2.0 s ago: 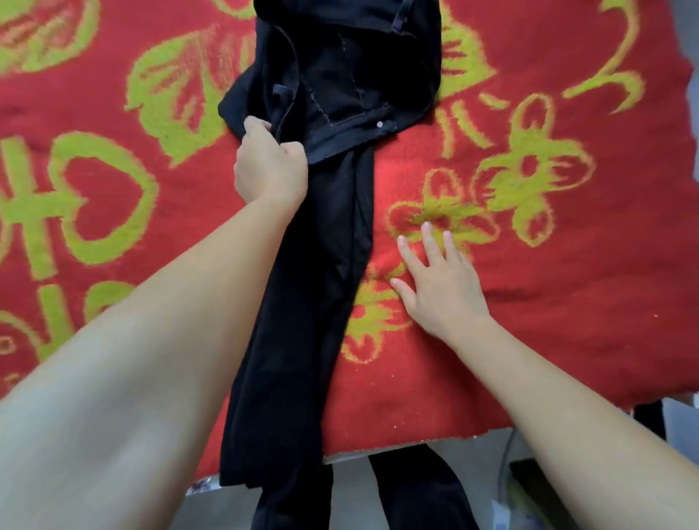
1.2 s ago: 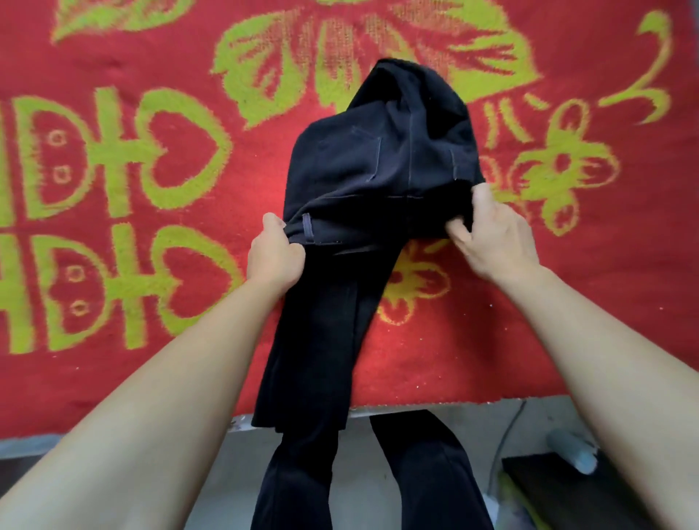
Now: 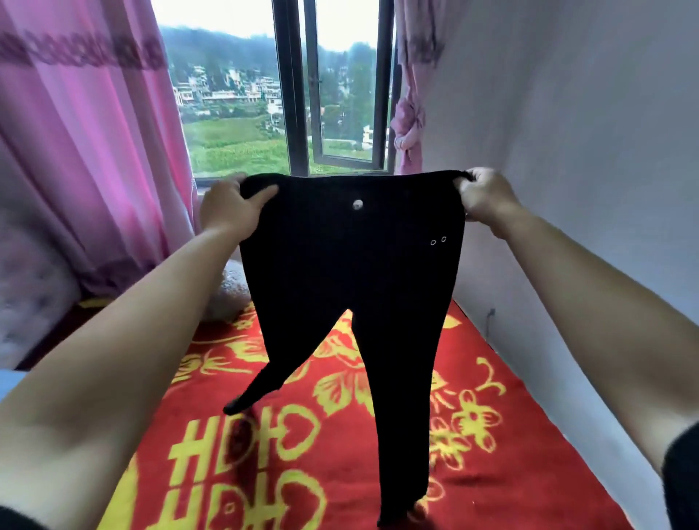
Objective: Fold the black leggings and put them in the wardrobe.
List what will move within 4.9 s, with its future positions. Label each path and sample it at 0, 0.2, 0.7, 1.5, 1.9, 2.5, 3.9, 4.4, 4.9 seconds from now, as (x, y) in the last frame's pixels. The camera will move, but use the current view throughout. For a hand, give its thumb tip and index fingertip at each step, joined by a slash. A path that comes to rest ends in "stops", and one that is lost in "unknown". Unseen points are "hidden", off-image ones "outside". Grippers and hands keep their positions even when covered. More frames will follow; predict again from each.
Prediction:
black leggings: (355, 284) (345, 272) (359, 250) (378, 161) (365, 339) (367, 477) (365, 492) (359, 498) (338, 496)
left hand: (278, 185)/(253, 182) (258, 165)/(233, 163) (273, 116)/(266, 124) (282, 79)/(279, 85) (305, 334)/(304, 337) outside outside outside outside
right hand: (455, 178)/(450, 189) (445, 156)/(462, 184) (465, 85)/(476, 124) (483, 59)/(478, 82) (447, 308)/(449, 320) outside (441, 488)/(451, 483) (421, 460)/(420, 458) (325, 446)/(326, 439)

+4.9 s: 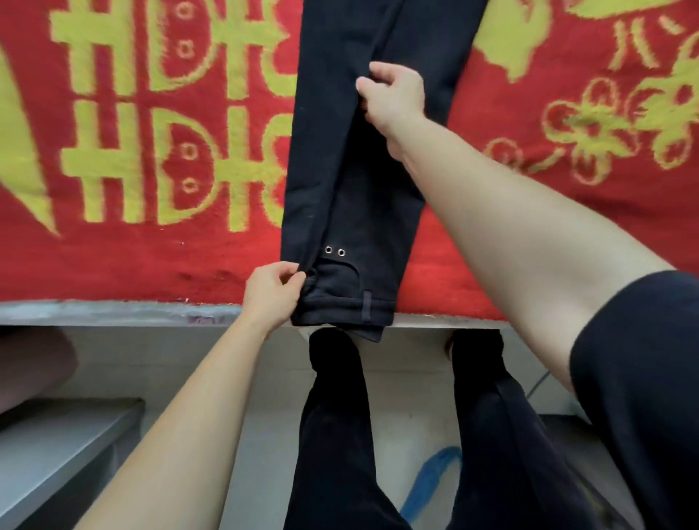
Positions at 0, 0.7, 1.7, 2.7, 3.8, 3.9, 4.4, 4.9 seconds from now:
black leggings: (366, 169) (342, 157) (367, 141) (379, 71) (362, 73) (361, 75) (362, 82) (363, 70)
left hand: (299, 277)/(308, 278) (285, 267)/(286, 261) (317, 144)/(308, 121) (368, 33)/(360, 45) (322, 45)/(317, 58) (324, 47)/(315, 58) (317, 43)/(309, 51) outside
right hand: (358, 87)/(363, 73) (369, 114)/(416, 107) (421, 120)/(433, 93) outside outside outside outside outside

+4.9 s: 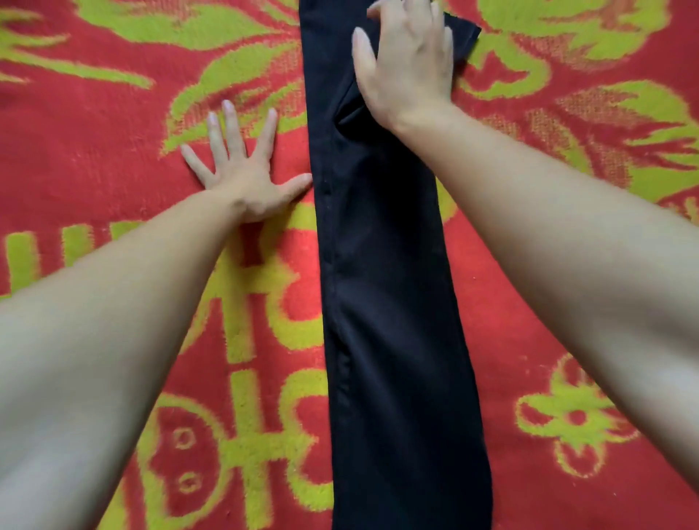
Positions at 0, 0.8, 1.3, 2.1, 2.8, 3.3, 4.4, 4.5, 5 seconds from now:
black leggings: (391, 295) (387, 280) (387, 255) (402, 372) (401, 381) (411, 376) (408, 447) stops
left hand: (312, 176)/(270, 113) (312, 172)/(271, 111) (311, 176)/(272, 115) (307, 252)/(331, 280) (366, 296)/(314, 268) (372, 256)/(370, 219) (387, 408)/(341, 371) (391, 383)/(361, 379) (364, 293)/(342, 300)
right hand: (359, 25)/(379, 12) (322, 58)/(326, 9) outside (466, 312)/(429, 291) (420, 286)/(453, 247) (446, 246)/(447, 214) (456, 383)/(494, 345) (467, 363)/(470, 349) (468, 304)/(499, 271)

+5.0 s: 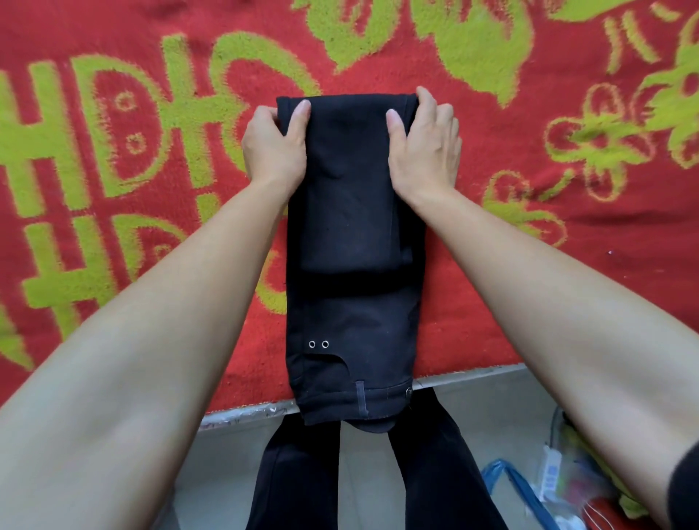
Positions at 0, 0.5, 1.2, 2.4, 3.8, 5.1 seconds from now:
black leggings: (352, 254) (354, 240) (352, 242) (360, 266) (357, 253) (346, 266)
left hand: (300, 102)/(286, 121) (292, 73)/(271, 93) (299, 75)/(264, 89) (300, 371)/(319, 326) (317, 360)/(345, 307) (305, 326)/(320, 277)
right hand: (396, 109)/(429, 83) (404, 80)/(404, 74) (363, 168)/(405, 123) (395, 368)/(385, 313) (376, 327)/(409, 290) (370, 323)/(374, 258)

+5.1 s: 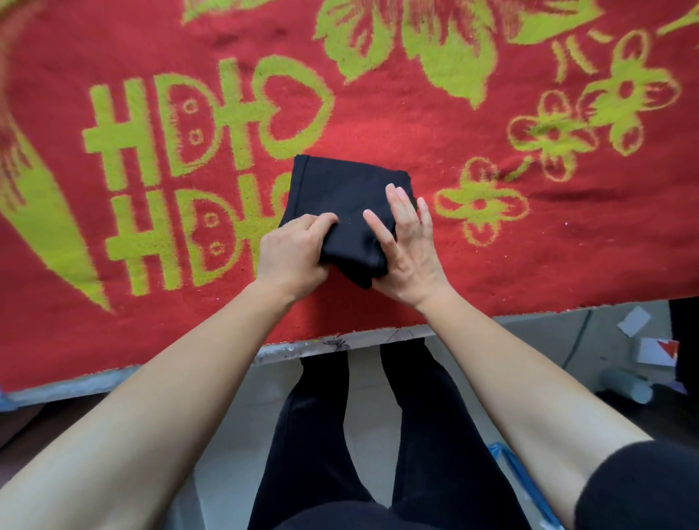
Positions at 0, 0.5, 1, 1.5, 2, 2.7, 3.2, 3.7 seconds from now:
black leggings: (349, 216) (293, 175) hidden hidden hidden hidden hidden hidden
left hand: (319, 260)/(330, 224) (245, 240)/(245, 183) unknown
right hand: (367, 264)/(369, 207) (358, 189)/(322, 157) unknown

